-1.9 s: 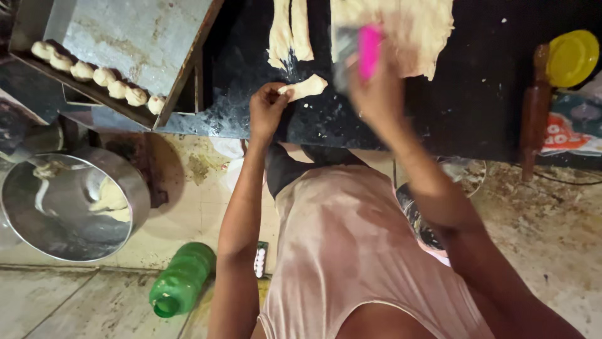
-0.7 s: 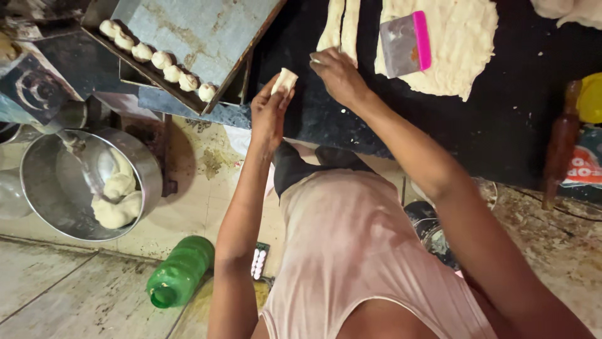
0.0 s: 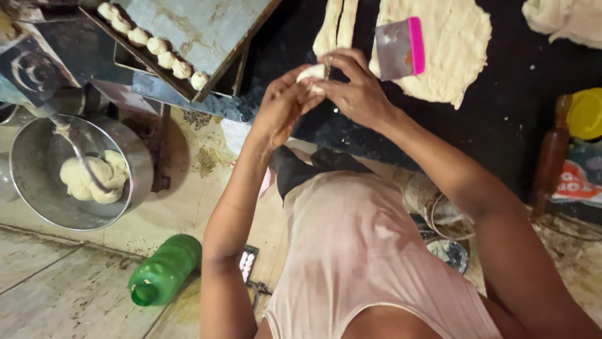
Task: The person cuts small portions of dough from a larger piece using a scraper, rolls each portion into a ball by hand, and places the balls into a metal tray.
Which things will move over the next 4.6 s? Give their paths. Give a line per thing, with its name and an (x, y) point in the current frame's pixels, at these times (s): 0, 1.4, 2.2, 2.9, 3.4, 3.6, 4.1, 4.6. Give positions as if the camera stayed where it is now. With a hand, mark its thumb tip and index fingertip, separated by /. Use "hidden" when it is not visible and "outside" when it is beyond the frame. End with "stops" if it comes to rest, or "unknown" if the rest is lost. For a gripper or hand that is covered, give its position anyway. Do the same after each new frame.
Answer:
small dough portion: (312, 75) (286, 44) (252, 23) hidden hidden hidden (245, 57) (245, 57)
small dough portion: (370, 87) (370, 87) (370, 87) (370, 87) (370, 87) (367, 88) (310, 71) (351, 76)
left hand: (306, 82)/(315, 71) (283, 47)/(279, 24) (257, 29)/(267, 7) (187, 10)/outside (229, 62)/(245, 44) (235, 47)/(242, 19) (313, 70)/(313, 62) (350, 83)/(355, 65)
right hand: (320, 89)/(319, 75) (295, 60)/(294, 51) (257, 48)/(251, 32) (226, 39)/(213, 18) (349, 75)/(351, 67) (375, 69)/(384, 64) (348, 55)/(349, 47) (363, 78)/(369, 58)

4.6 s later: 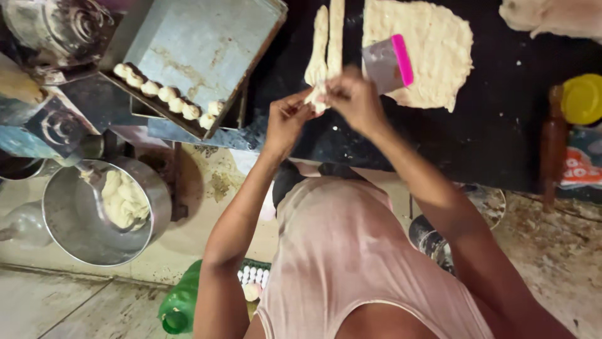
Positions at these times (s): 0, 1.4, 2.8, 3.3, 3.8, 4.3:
small dough portion: (317, 99) (255, 86) (243, 82) (195, 83) (228, 101) (228, 101)
left hand: (312, 108)/(315, 90) (249, 94)/(247, 78) (215, 83)/(222, 68) (137, 78)/(134, 54) (209, 110)/(205, 98) (308, 111)/(311, 98)
right hand: (322, 102)/(323, 84) (264, 117)/(249, 98) (222, 99)/(211, 83) (182, 94)/(173, 81) (236, 72)/(234, 62) unknown

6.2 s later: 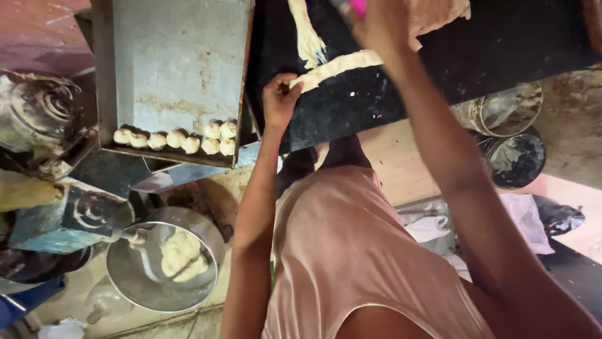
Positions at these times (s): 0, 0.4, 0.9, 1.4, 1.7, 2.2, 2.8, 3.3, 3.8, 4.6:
dough scraper with pink handle: (350, 8) (316, 42) (360, 24) (410, 46) (424, 11) (377, 1) stops
long dough strip: (353, 61) (367, 59) stops
small dough portion: hidden (294, 88) (297, 86) (312, 94) (310, 93) (337, 93) (263, 167) (227, 136) (204, 148) (144, 155)
left hand: (302, 83)/(296, 78) (297, 83)/(291, 80) (301, 88)/(294, 76) (307, 92)/(298, 81) (302, 91)/(295, 79) (324, 94)/(315, 85) (271, 140)/(266, 126) (248, 118)/(235, 110) (227, 123)/(215, 101) (147, 156)/(136, 136)
right hand: (354, 10)/outside (316, 38)/(323, 14) (368, 34)/(384, 0) (411, 40)/(420, 14) (427, 17)/outside (332, 76)/(319, 43) (279, 129)/(258, 105) (286, 110)/(271, 80) (245, 134)/(228, 128) (172, 135)/(163, 134)

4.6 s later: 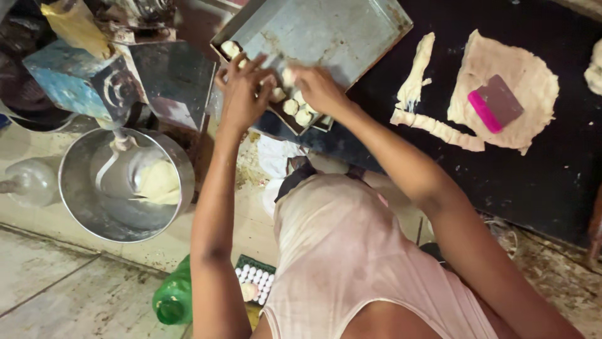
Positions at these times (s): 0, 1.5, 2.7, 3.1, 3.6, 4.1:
small dough portion: (289, 76) (327, 106) stops
small dough portion: (403, 118) (412, 119) (402, 115) (401, 118) (368, 87) (346, 115)
left hand: (273, 80)/(277, 61) (434, 129)/(433, 123) (416, 129)/(416, 125) (411, 128)/(411, 110) (380, 97)/(381, 84) (357, 127)/(364, 110)
right hand: (295, 81)/(287, 76) (451, 127)/(451, 115) (436, 142)/(433, 110) (428, 139)/(431, 130) (432, 128)/(438, 106) (356, 125)/(349, 102)

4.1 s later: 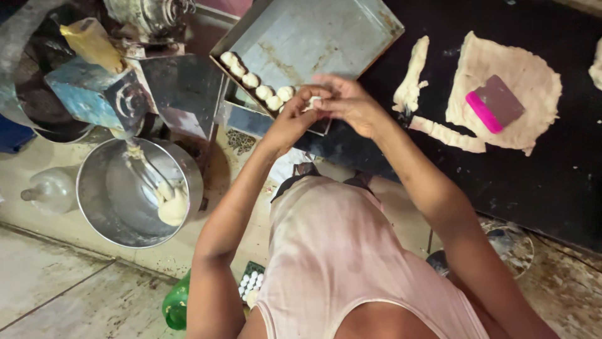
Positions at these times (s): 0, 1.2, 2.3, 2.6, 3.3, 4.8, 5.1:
small dough portion: (314, 102) (320, 89) stops
small dough portion: (421, 124) (428, 135) (444, 132) (422, 124) (393, 99) (365, 106) (338, 105)
left hand: (321, 111)/(328, 94) (406, 130)/(414, 104) (433, 134)/(425, 106) (420, 132)/(418, 114) (392, 102)/(394, 87) (371, 106)/(377, 91) (339, 102)/(347, 95)
right hand: (317, 107)/(312, 85) (426, 138)/(433, 134) (455, 153)/(457, 146) (440, 147)/(437, 143) (416, 106)/(412, 96) (383, 104)/(381, 89) (351, 102)/(347, 83)

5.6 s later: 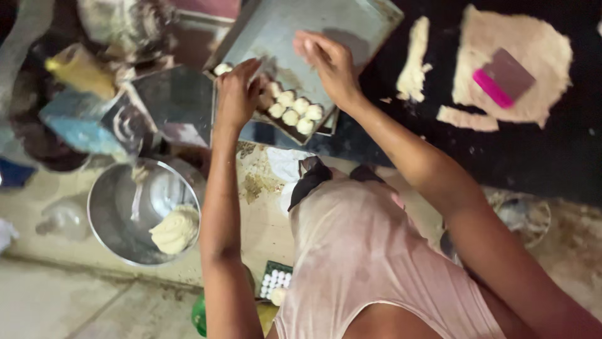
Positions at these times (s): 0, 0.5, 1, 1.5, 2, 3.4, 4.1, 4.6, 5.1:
small dough portion: (271, 89) (251, 85) stops
small dough portion: (449, 115) (450, 111) (432, 93) (422, 103) (406, 113) (215, 68) (295, 88) stops
small dough portion: (468, 120) (468, 120) (468, 120) (468, 120) (468, 120) (468, 120) (495, 125) (430, 114) (400, 100)
left hand: (255, 79)/(258, 63) (337, 86)/(343, 75) (412, 96)/(418, 81) (406, 104)/(403, 97) (389, 109)/(383, 94) (205, 103)/(203, 93) (372, 106)/(375, 82) (415, 119)/(421, 100) (397, 104)/(396, 97)
right hand: (311, 47)/(304, 39) (447, 116)/(449, 106) (424, 120)/(430, 99) (420, 116)/(422, 110) (396, 109)/(397, 101) (225, 62)/(228, 58) (495, 131)/(495, 119) (438, 135)/(439, 120) (425, 140)/(421, 130)

